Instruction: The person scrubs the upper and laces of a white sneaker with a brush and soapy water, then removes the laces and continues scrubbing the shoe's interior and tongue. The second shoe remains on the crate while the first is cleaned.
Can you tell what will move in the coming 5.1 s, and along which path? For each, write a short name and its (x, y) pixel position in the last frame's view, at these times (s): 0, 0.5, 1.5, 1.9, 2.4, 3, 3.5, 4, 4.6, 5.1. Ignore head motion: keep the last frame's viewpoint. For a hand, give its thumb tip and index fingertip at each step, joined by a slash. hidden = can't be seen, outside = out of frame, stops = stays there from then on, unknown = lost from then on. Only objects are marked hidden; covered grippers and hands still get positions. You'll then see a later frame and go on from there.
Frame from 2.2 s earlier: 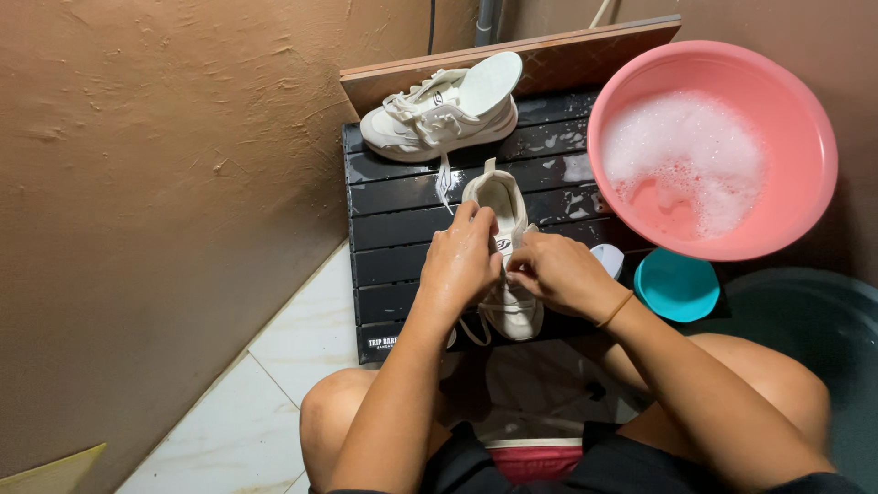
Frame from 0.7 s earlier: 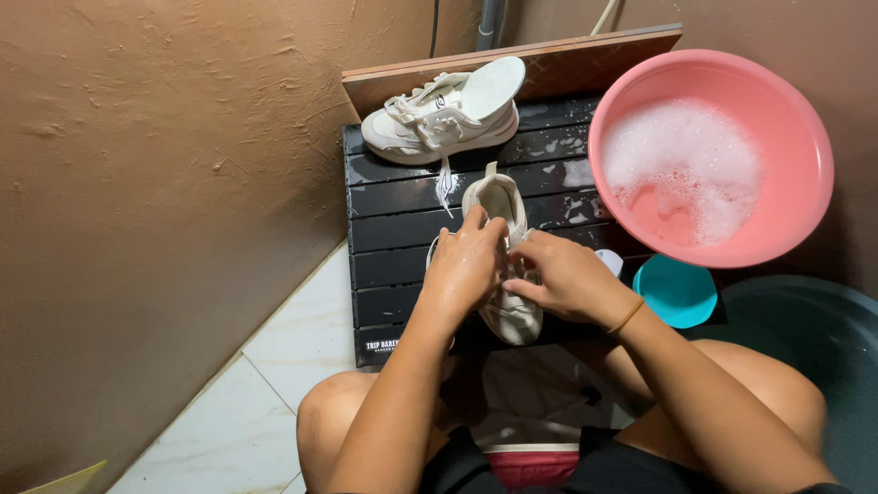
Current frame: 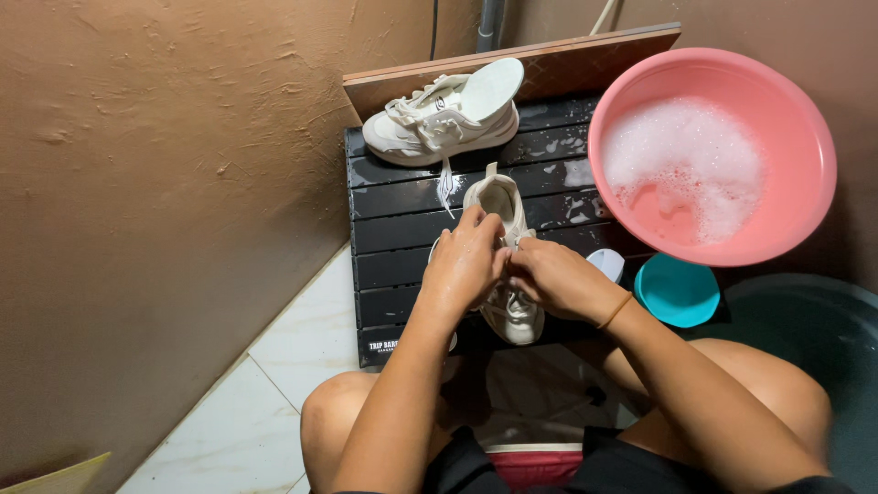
white shoelace: (512, 284) (509, 281) (515, 280) (519, 283) (518, 282) (520, 280) (521, 281) (532, 282) (527, 268) (518, 269)
left hand: (504, 253)/(497, 240) (498, 254)/(503, 241) (498, 248)/(508, 237) (497, 248)/(509, 236) (490, 251)/(509, 237) (488, 250)/(511, 237) (488, 251)/(511, 238) (492, 254)/(507, 232) (496, 265)/(492, 245) (508, 273)/(509, 281)
right hand: (512, 281)/(517, 277) (514, 278)/(516, 274) (520, 288)/(527, 272) (530, 298)/(542, 299) (530, 301)/(544, 298) (532, 286)/(538, 285) (536, 303)/(551, 306) (550, 289)/(569, 291) (549, 264)/(554, 261) (523, 259)/(539, 230)

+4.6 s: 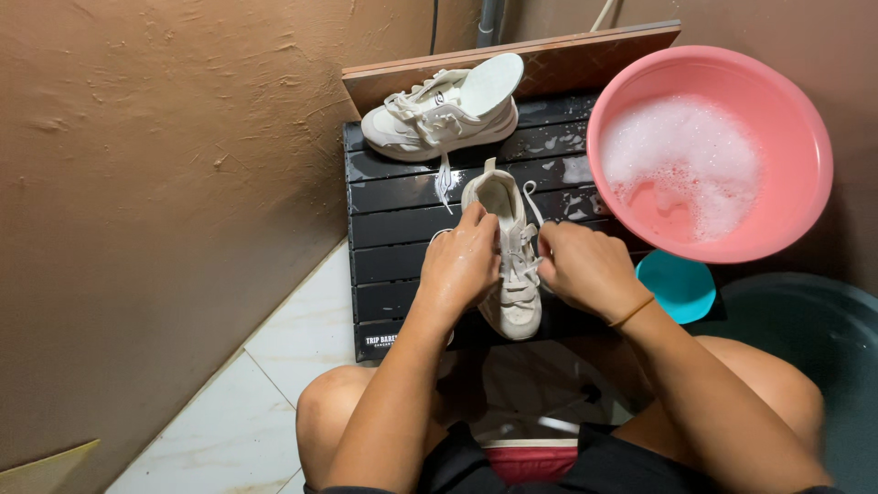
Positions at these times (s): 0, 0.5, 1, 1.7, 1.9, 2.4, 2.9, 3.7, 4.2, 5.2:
white shoelace: (523, 265) (513, 266) (515, 272) (526, 271) (516, 275) (519, 268) (507, 275) (519, 271) (510, 278) (502, 279)
left hand: (492, 261)/(488, 242) (504, 270)/(505, 278) (508, 277)/(502, 262) (514, 274)/(513, 274) (501, 278)/(491, 272) (510, 280)/(515, 270) (485, 273)/(476, 266) (510, 274)/(511, 267) (496, 273)/(492, 279) (490, 278)/(474, 267)
right hand: (544, 260)/(550, 258) (519, 256)/(535, 227) (514, 268)/(527, 215) (535, 268)/(522, 215) (532, 272)/(522, 219) (529, 270)/(518, 220) (532, 270)/(524, 218) (519, 257)/(529, 231) (527, 254)/(529, 228) (515, 257)/(533, 238)

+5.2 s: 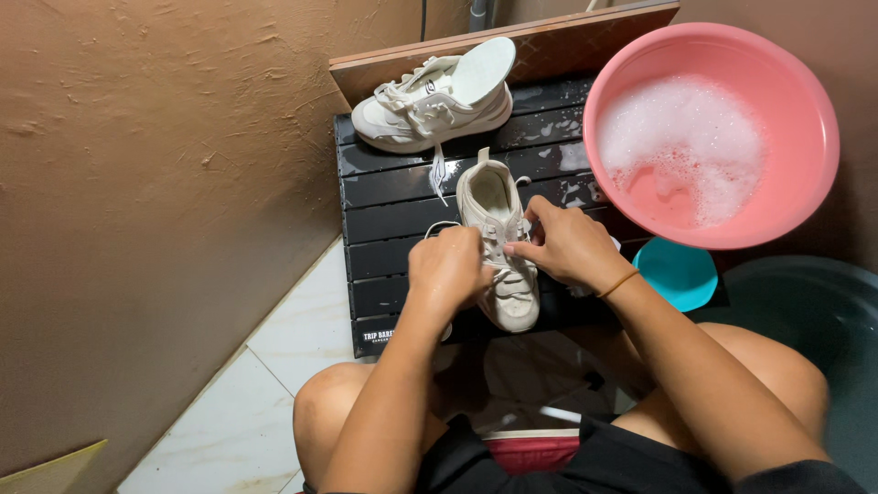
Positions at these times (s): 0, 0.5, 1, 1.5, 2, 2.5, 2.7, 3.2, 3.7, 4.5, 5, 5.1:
left hand: (487, 269)/(471, 258) (474, 259)/(469, 258) (461, 259)/(458, 260) (492, 260)/(492, 264) (457, 257)/(452, 258) (492, 258)/(490, 260) (464, 256)/(459, 254) (481, 262)/(476, 264) (489, 261)/(487, 267) (472, 254)/(469, 254) (494, 274)/(478, 254) (493, 270)/(480, 260)
right hand: (512, 247)/(531, 227) (513, 248)/(531, 227) (512, 250)/(530, 228) (511, 248)/(533, 230) (512, 247)/(532, 226) (510, 248)/(531, 230) (509, 248)/(530, 229) (507, 248)/(529, 228) (510, 251)/(527, 230) (530, 231)/(543, 232) (530, 244)/(549, 248) (525, 254)/(536, 250)

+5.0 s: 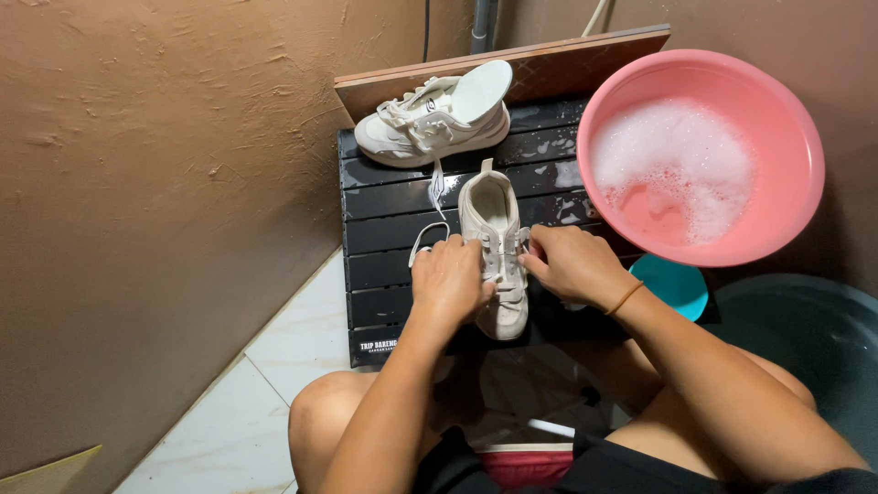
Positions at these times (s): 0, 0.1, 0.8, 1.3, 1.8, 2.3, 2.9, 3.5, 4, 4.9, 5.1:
left hand: (488, 287)/(472, 267) (487, 283)/(474, 273) (474, 259)/(467, 264) (485, 267)/(468, 252) (496, 248)/(487, 226) (497, 260)/(485, 229) stops
right hand: (523, 258)/(541, 263) (518, 268)/(529, 265) (510, 269)/(504, 257) (509, 278)/(490, 256) (501, 282)/(510, 287) (504, 278)/(514, 283) (516, 288)/(520, 284) (504, 290)/(507, 283) (505, 294)/(514, 290) (501, 295)/(520, 293) (510, 296)/(523, 297)

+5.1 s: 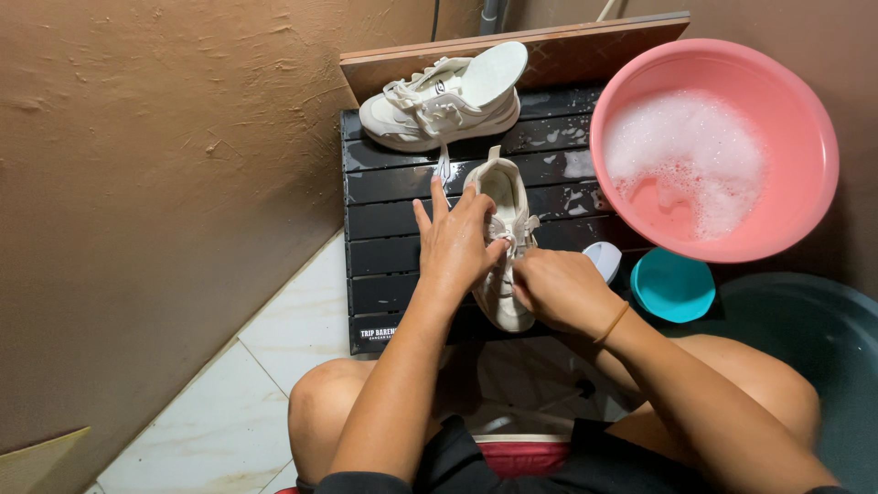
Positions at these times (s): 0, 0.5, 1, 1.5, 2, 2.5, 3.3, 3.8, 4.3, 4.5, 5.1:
white shoelace: (512, 262) (514, 264) (513, 264) (512, 266) (510, 268) (518, 273) (527, 272) (517, 254) (518, 272) stops
right hand: (517, 286)/(530, 288) (517, 292)/(533, 297) (516, 282)/(529, 281) (509, 289)/(527, 285) (508, 288)/(526, 291) (521, 318)/(540, 317) (540, 310)/(551, 303) (521, 285)/(523, 282) (531, 306)/(539, 307) (536, 322)/(548, 322) (524, 313)/(535, 318)

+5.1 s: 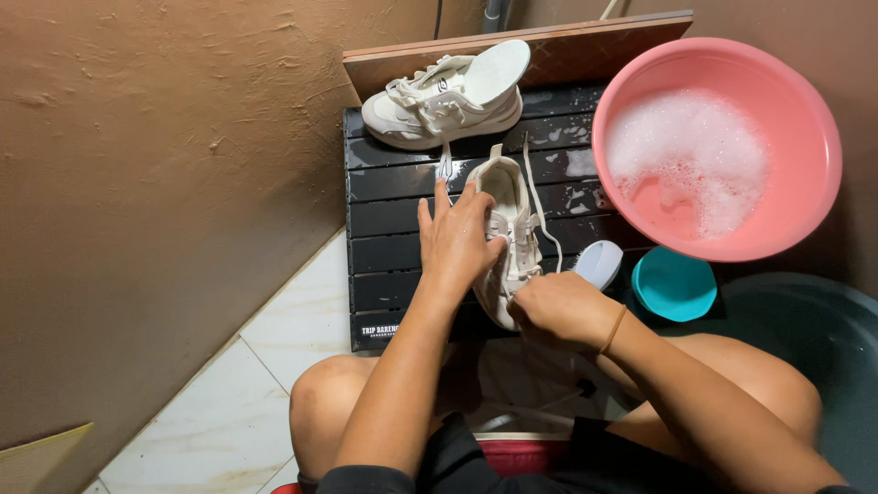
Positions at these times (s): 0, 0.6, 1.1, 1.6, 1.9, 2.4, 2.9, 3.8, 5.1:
white shoelace: (523, 272) (524, 264) (525, 251) (521, 253) (522, 256) (521, 263) (520, 270) (523, 280) (533, 251)
right hand: (524, 310)/(535, 315) (516, 330)/(532, 319) (496, 294)/(523, 292) (506, 290)/(517, 292) (496, 304)/(522, 298) (489, 328)/(518, 319) (502, 350)/(520, 333) (535, 282)/(535, 287) (530, 279)/(547, 281)

